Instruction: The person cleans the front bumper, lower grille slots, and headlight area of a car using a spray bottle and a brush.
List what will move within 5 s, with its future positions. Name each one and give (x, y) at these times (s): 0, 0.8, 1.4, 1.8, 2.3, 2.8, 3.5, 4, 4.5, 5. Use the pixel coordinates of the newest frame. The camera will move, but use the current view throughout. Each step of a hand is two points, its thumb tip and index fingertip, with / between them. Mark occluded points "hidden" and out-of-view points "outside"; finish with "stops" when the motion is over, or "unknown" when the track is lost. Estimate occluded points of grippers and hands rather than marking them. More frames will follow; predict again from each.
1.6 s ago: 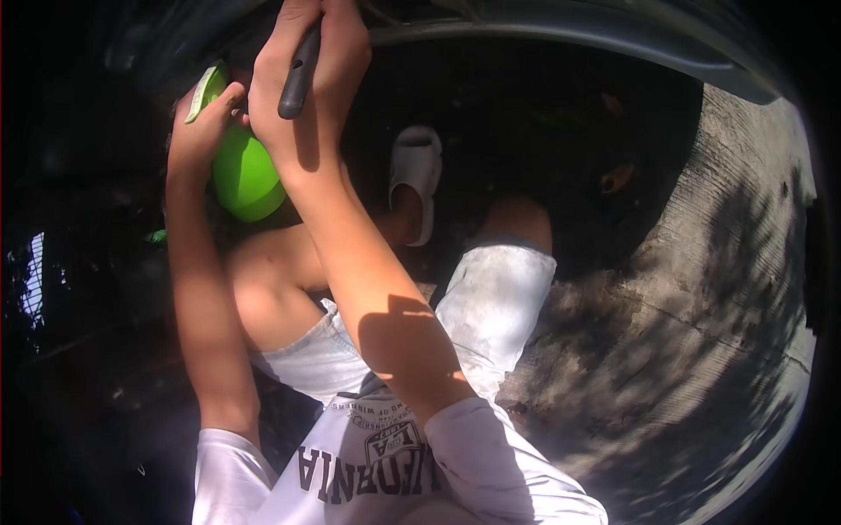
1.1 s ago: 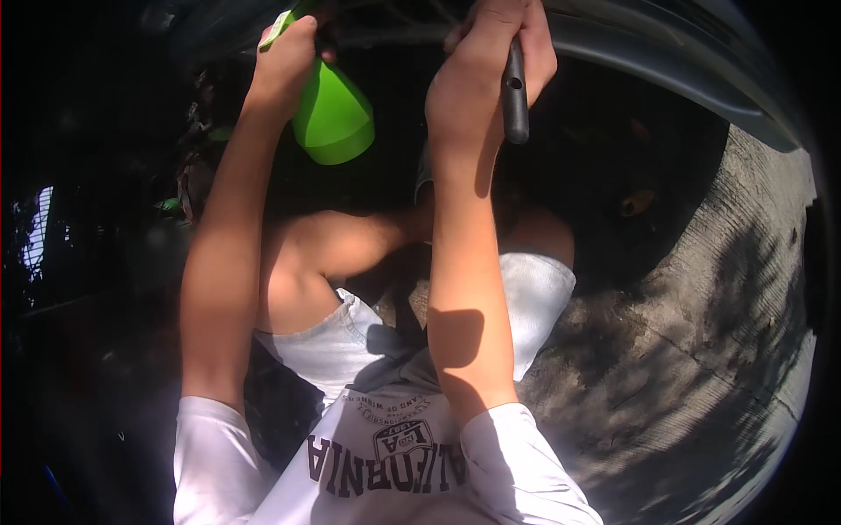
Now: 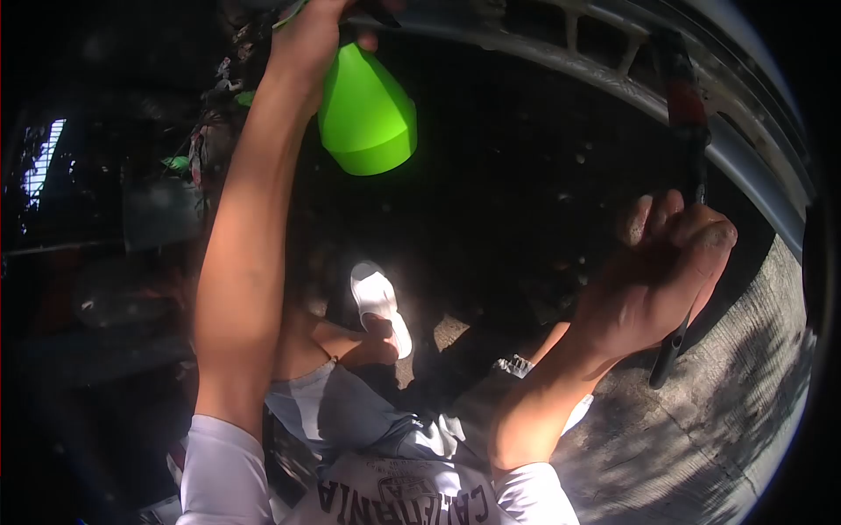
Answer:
green spray bottle: (361, 87) (357, 146) (339, 157) (353, 168) (346, 164) (327, 144) (336, 147) (327, 152) (317, 147) (322, 140)
black and red detailing brush: (692, 190) outside outside outside outside (417, 11) (430, 5) (612, 3) (628, 18) (708, 97)
left hand: outside (396, 80)/(406, 86) (367, 76)/(375, 73) (390, 90)/(399, 83) (380, 84)/(388, 76) (388, 96)/(392, 87) (389, 115)/(401, 94) (386, 124)/(389, 106) (370, 115)/(376, 90) (381, 104)/(388, 85)
right hand: (735, 234)/(678, 238) outside outside outside outside (407, 23)/(421, 28) (428, 21)/(421, 16) outside/(585, 24) outside/(592, 15) (661, 62)/(682, 91)

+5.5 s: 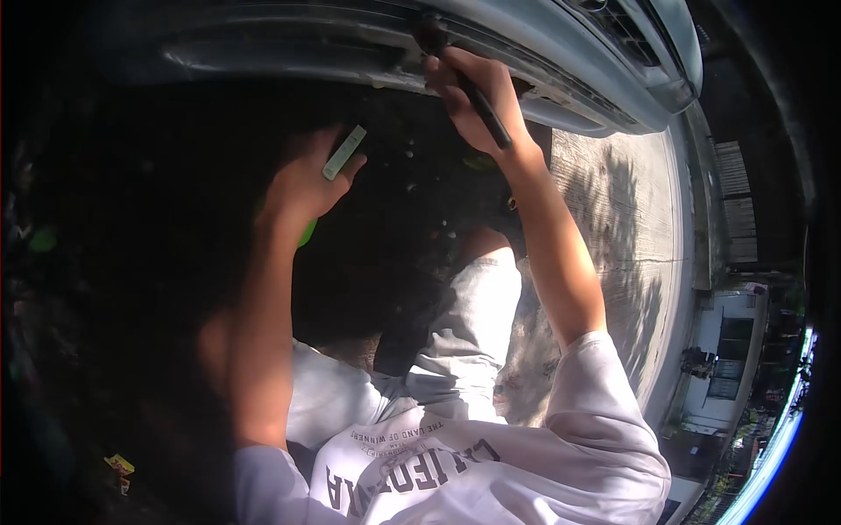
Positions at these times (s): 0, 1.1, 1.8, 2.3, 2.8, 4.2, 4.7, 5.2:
green spray bottle: (307, 230) (235, 221) (247, 218) (253, 218) (248, 222) (229, 204) (210, 207) (228, 134)
black and red detailing brush: (464, 81) (500, 73) (389, 91) (480, 49) (459, 38) (454, 39) (329, 25) (351, 32)
left hand: (346, 154)/(336, 142) (333, 152)/(313, 126) (341, 154)/(329, 123) (340, 160)/(323, 139) (335, 165)/(325, 138) (297, 140)/(287, 129) (273, 134)/(261, 127) (237, 26)/(243, 38)
right hand: (435, 73)/(440, 81) (481, 50)/(457, 63) (360, 88)/(370, 97) (441, 31)/(441, 50) (406, 16)/(422, 43) (457, 25)/(438, 3) outside/(315, 12) (368, 3)/(334, 14)

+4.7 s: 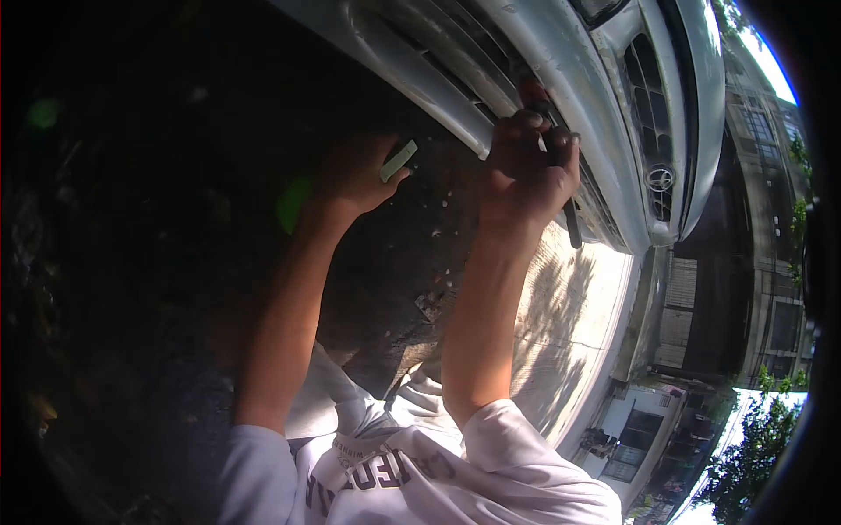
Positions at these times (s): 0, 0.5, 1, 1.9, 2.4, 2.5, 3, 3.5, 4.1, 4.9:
green spray bottle: (296, 199) (403, 164) (379, 165) (276, 144) (271, 150) (270, 150) (277, 150) (278, 150) (281, 154) (458, 224)
black and red detailing brush: (552, 151) (564, 174) (563, 164) (516, 118) (465, 65) (485, 81) (459, 43) (499, 96) (372, 27) (553, 268)
left hand: (403, 168)/(391, 150) (491, 81)/(467, 81) (453, 72)/(435, 72) (316, 38)/(288, 35) (294, 38)/(276, 50) (297, 42)/(278, 55) (314, 56)/(295, 49) (316, 54)/(296, 48) (330, 65)/(316, 59) (513, 198)/(503, 186)
right hand: (575, 138)/(557, 140) (583, 158)/(568, 156) (584, 145)/(566, 144) (527, 72)/(492, 55) (490, 3)/(430, 28) (516, 25)/(457, 47) outside (491, 27)/(454, 27) outside/(354, 14) (533, 264)/(543, 258)

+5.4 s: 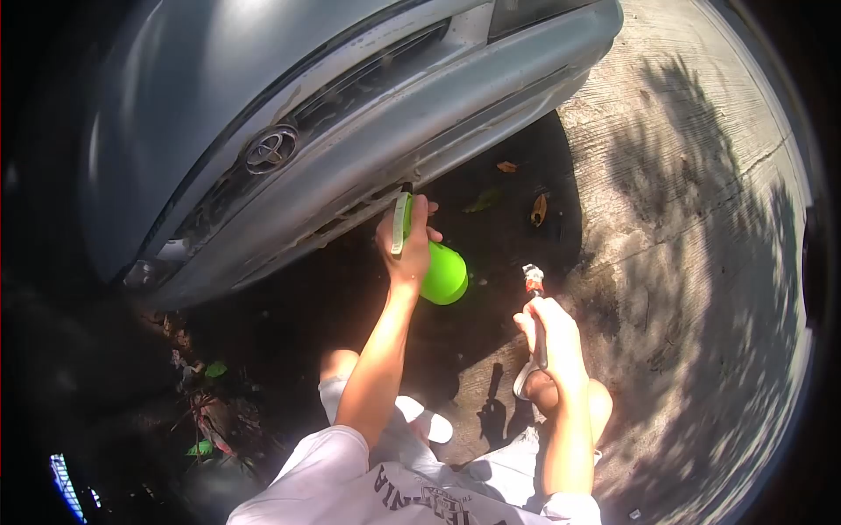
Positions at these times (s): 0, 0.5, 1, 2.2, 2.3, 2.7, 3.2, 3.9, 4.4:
green spray bottle: (434, 260) (513, 159) (603, 95) (646, 154) (644, 160) (610, 154) (629, 200) (612, 216) (618, 211)
black and red detailing brush: (539, 315) (623, 380) (721, 372) (654, 35) (649, 30) (615, 36) (588, 69) (601, 65) (558, 71)
left hand: (418, 198)/(428, 207) (500, 57)/(490, 74) (592, 24)/(577, 41) (603, 124)/(598, 126) (603, 132)/(600, 134) (569, 122)/(570, 131) (586, 167)/(573, 173) (565, 168)/(547, 182) (575, 155)/(556, 170)
right hand: (522, 317)/(530, 312) (623, 372)/(616, 374) (722, 365)/(713, 366) (668, 45)/(669, 47) (658, 33)/(658, 38) (624, 36)/(626, 47) (588, 55)/(587, 64) (594, 56)/(590, 66) (550, 60)/(546, 72)

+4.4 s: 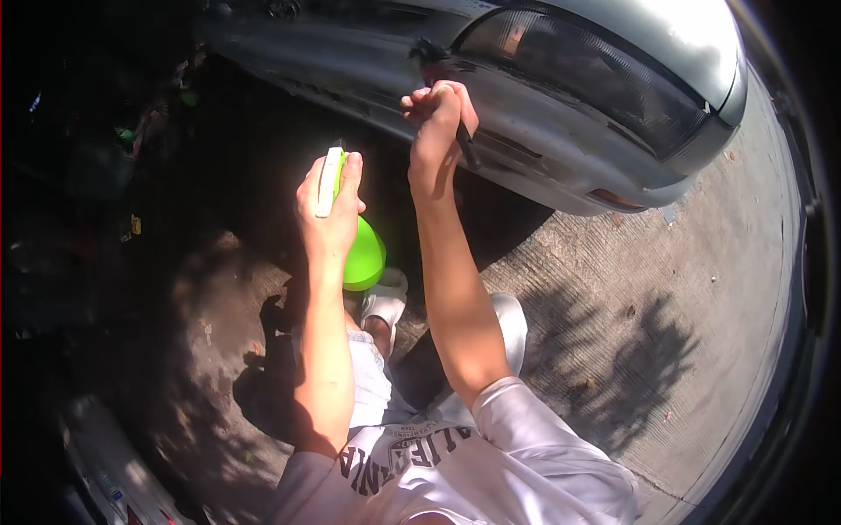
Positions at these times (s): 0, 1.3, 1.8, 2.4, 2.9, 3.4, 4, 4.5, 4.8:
green spray bottle: (360, 239) (363, 241) (444, 294) (535, 251) (595, 247) (618, 253) (632, 271) (652, 261) (646, 260)
black and red detailing brush: (449, 105) (614, 198) (673, 242) (662, 238) (676, 248) (692, 207) (711, 233) (715, 230) (717, 221)
left hand: (356, 152)/(356, 160) (371, 160)/(365, 165) (475, 224)/(470, 219) (613, 185)/(590, 178) (652, 193)/(630, 199) (675, 209)/(658, 206) (672, 232)/(659, 228) (697, 231)/(685, 222) (688, 228)/(675, 221)
right hand: (451, 90)/(433, 93) (615, 177)/(607, 172) (683, 234)/(679, 234) (675, 228)/(666, 220) (692, 237)/(674, 242) (711, 199)/(703, 204) (726, 234)/(713, 205) (723, 220)/(715, 199) (706, 195)/(706, 184)

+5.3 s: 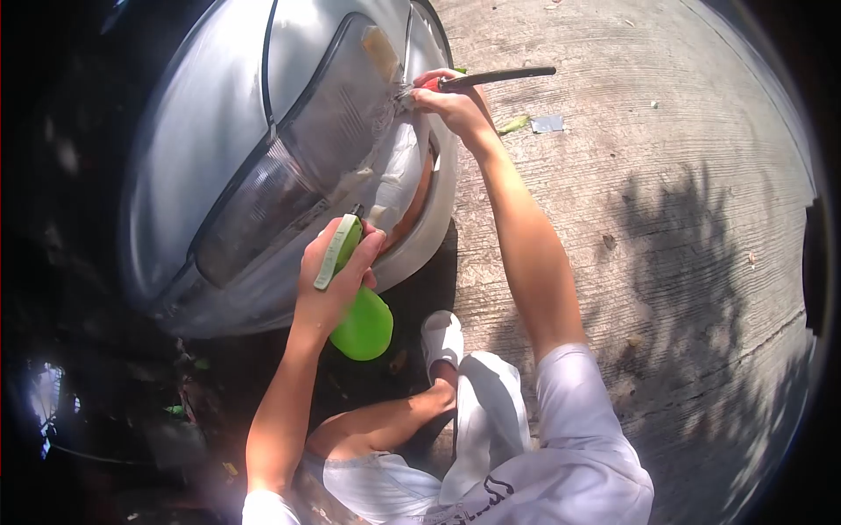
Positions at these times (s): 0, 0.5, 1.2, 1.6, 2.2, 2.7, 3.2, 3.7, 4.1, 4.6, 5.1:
green spray bottle: (359, 310) (342, 328) (353, 354) (352, 367) (466, 203) (490, 142) (482, 130) (494, 115) (493, 86) (497, 139) (518, 249)
black and red detailing brush: (470, 81) (457, 52) (434, 158) (543, 295) (647, 393) (683, 301) (610, 77) (600, 21) outside (477, 20) (469, 84)
left hand: (375, 233)/(371, 236) (355, 260)/(350, 263) (360, 285)/(360, 285) (352, 294)/(350, 289) (448, 135)/(428, 141) (435, 83)/(439, 97) (428, 81)/(432, 91) (437, 77)/(440, 84) (432, 47)/(440, 59) (433, 83)/(445, 104) (437, 213)/(439, 221)
right hand: (412, 92)/(414, 83) (410, 73)/(414, 65) (386, 192)/(387, 180) (496, 289)/(491, 284) (632, 375)/(629, 371) (656, 275)/(654, 271) (556, 68)/(558, 59) (555, 10)/(555, 11) outside (444, 39)/(435, 26) (425, 83)/(411, 74)

